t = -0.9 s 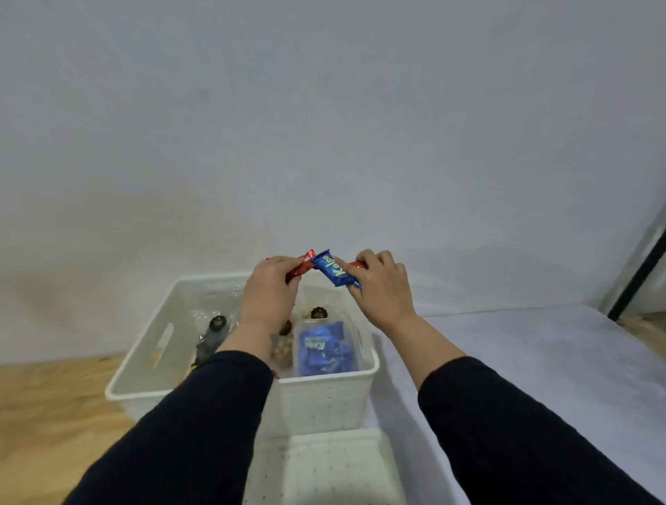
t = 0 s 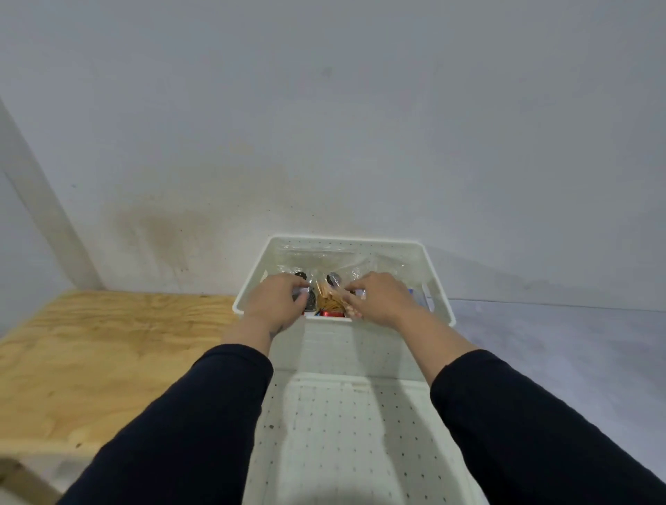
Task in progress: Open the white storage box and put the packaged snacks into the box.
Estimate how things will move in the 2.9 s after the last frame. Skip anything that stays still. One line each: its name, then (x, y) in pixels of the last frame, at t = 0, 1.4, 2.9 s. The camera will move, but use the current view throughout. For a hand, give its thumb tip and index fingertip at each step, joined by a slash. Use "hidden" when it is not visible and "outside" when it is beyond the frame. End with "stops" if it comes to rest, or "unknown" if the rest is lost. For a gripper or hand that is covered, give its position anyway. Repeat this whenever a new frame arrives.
white perforated box lid: (354, 453) (345, 454) (342, 296)
left hand: (306, 289)/(308, 280) outside/(219, 477) (287, 268)/(266, 279)
right hand: (341, 290)/(343, 288) outside/(460, 494) (402, 270)/(424, 266)

